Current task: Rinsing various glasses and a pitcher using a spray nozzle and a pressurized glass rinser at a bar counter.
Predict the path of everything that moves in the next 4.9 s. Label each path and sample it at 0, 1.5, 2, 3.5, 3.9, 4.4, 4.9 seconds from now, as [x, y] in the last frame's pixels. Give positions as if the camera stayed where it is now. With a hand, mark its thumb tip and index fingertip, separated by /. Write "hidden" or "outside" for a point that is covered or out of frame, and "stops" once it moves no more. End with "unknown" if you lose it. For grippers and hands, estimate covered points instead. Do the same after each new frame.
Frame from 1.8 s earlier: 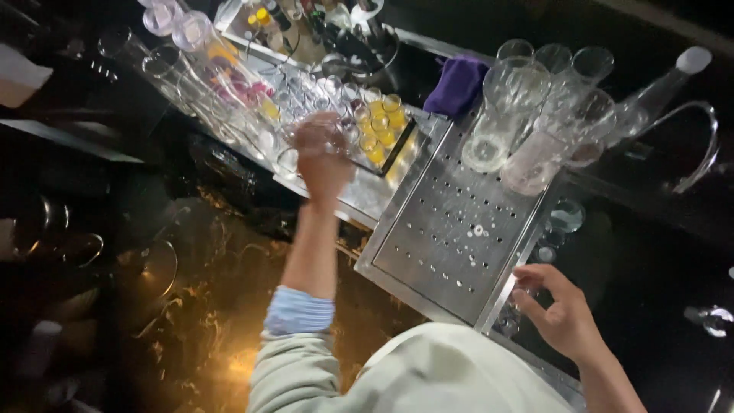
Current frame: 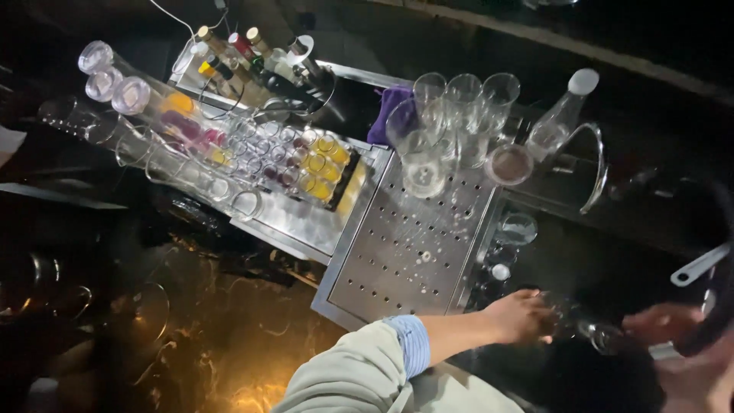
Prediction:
clear glass carafe: [548, 318] hidden hidden hidden [532, 306] hidden hidden
spray nozzle on black hose: [608, 337] [567, 330] stops
left hand: [549, 343]/[554, 332] [525, 331]/[525, 328] [529, 317]/[531, 316] [547, 326]/[536, 328] [543, 325]/[533, 330] [544, 328]/[528, 331] [552, 337]/[536, 333]
right hand: [718, 297]/[712, 285] [620, 344]/[577, 321] [606, 345]/[567, 320] stops

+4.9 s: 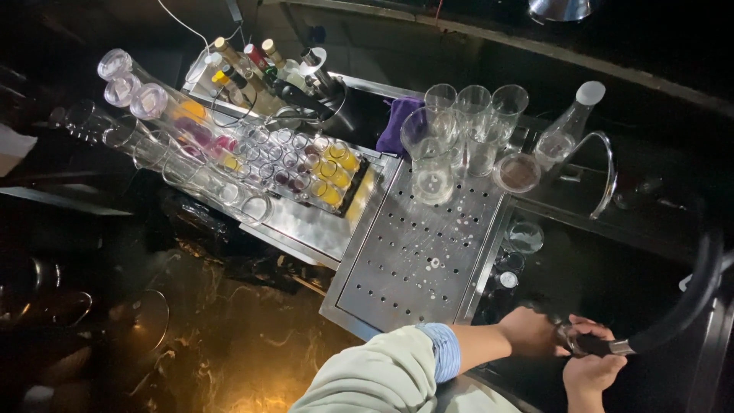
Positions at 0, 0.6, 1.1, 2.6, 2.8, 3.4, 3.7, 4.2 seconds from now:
left hand: [566, 349]/[548, 345] [553, 326]/[566, 325] [563, 340]/[566, 338] [554, 341]/[547, 345] [534, 336]/[551, 337] [551, 332]/[554, 325] [555, 348]/[552, 344] [548, 343]/[564, 332]
right hand: [622, 360]/[586, 332] [624, 365]/[584, 336] [624, 358]/[586, 335] [630, 352]/[590, 327] [631, 352]/[591, 328] [632, 355]/[593, 329] [636, 353]/[599, 331] [632, 365]/[591, 335]

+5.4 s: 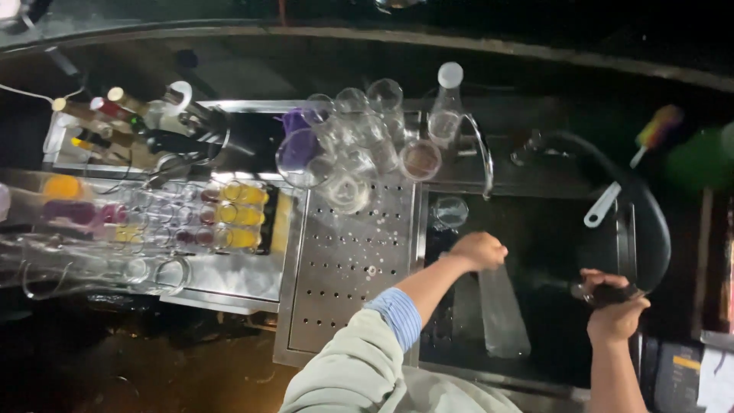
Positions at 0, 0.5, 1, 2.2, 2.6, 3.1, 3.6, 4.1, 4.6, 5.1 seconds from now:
clear glass carafe: [500, 307] [522, 316] [522, 299] [487, 290] [484, 289] [488, 289] [485, 277] hidden hidden hidden
spray nozzle on black hose: [599, 294] [597, 296] [597, 293] [549, 306] [536, 295] [538, 307] [533, 306] [535, 300] [530, 297] [524, 294]
left hand: [504, 250]/[493, 267] [502, 242]/[492, 253] [507, 239]/[501, 247] [495, 318]/[481, 322] [495, 329]/[486, 331] [511, 323]/[493, 310] [501, 312]/[497, 311] [499, 313]/[499, 304] [502, 308]/[500, 302] [509, 308]/[499, 292]
right hand: [650, 306]/[605, 284] [650, 310]/[602, 289] [649, 301]/[601, 287] [613, 304]/[557, 304] [593, 295]/[541, 294] [592, 296]/[540, 301] [587, 294]/[537, 299] [590, 289]/[542, 289] [574, 295]/[544, 280] [546, 282]/[533, 290]

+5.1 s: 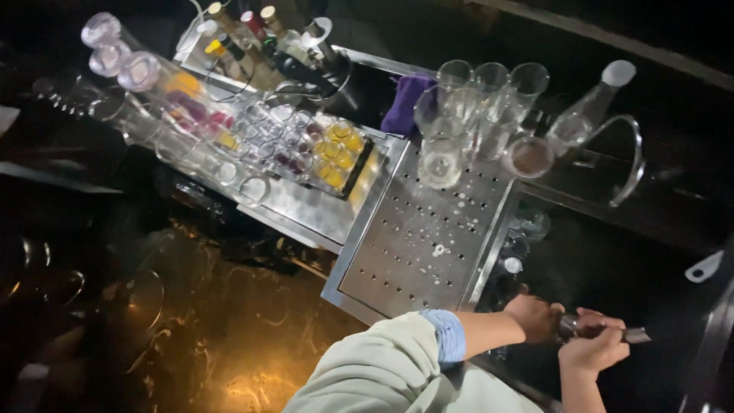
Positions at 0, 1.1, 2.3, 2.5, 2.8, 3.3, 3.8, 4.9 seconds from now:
clear glass carafe: hidden [544, 298] [553, 292] [549, 291] [544, 291] [542, 297] [542, 295] [551, 324]
spray nozzle on black hose: [580, 328] [580, 332] [583, 322] [583, 323] [581, 324] [685, 343] stops
left hand: [562, 334]/[553, 317] [556, 343]/[553, 331] [556, 333]/[547, 327] [559, 327]/[546, 327] [547, 321]/[535, 325] [549, 332]/[553, 332] [550, 334]/[541, 329] [566, 281]/[553, 292]
right hand: [611, 324]/[592, 327] [601, 319]/[586, 333] [601, 306]/[587, 320] [602, 309]/[586, 318] [594, 313]/[586, 320] [690, 249]/[707, 236] [667, 246]/[707, 211] [697, 348]/[727, 351]

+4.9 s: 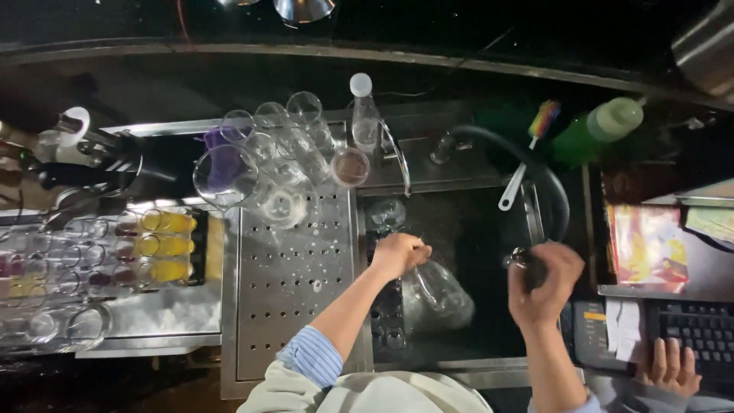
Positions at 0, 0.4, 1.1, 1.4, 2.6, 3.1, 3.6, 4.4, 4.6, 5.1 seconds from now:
clear glass carafe: [436, 289] [471, 280] [515, 294] [521, 299] [376, 280] [487, 278] [520, 263] [243, 317] [154, 322] [80, 316]
left hand: [429, 248]/[426, 261] [429, 227]/[434, 237] [451, 234]/[452, 244] [433, 238]/[437, 248] [372, 320]/[369, 320] [372, 259]/[375, 258] [402, 250]/[414, 261] [226, 360]/[227, 365] [130, 337]/[137, 339] [30, 316]/[34, 321]
right hand: [522, 259]/[535, 254] [521, 299]/[510, 281] [588, 335]/[559, 280] [623, 337]/[587, 306] [439, 305]/[464, 264] [534, 342]/[595, 298] [541, 337]/[625, 303] [372, 316]/[362, 283] [357, 321]/[344, 303] [373, 307]/[364, 288]

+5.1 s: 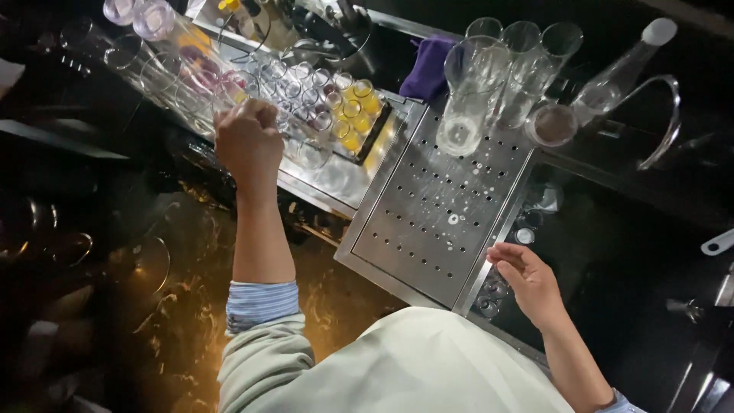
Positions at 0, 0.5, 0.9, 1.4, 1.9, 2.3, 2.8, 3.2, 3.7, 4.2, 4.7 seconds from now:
clear glass carafe: [281, 135] [268, 146] [279, 144] stops
spray nozzle on black hose: [690, 310] [690, 310] [690, 310] [690, 310] [688, 308] [687, 307] [626, 322] [634, 321] [634, 321] [586, 294] [580, 293]
wide-mouthed clear glass pitcher: [468, 101] [468, 101] [468, 101] [468, 101] [459, 149] [590, 261] [557, 267] [553, 271] [553, 265] [543, 271] [544, 267]
left hand: [269, 112]/[269, 117] [264, 131]/[265, 137] [308, 115]/[305, 106] [469, 120]/[459, 89] [471, 164]/[471, 167] [592, 287]/[584, 283] [557, 310]/[572, 309] [538, 319]/[555, 323] [531, 300]/[555, 302] [539, 301]/[541, 297] [541, 292]/[542, 294]
right hand: [500, 264]/[497, 245] [494, 265]/[493, 249] [514, 269]/[513, 251] [564, 289]/[561, 272] [665, 299]/[665, 301] [730, 290]/outside [712, 301]/[699, 300] [721, 206]/[725, 196] outside/[720, 204] [602, 280]/[597, 290] [596, 279]/[592, 288]

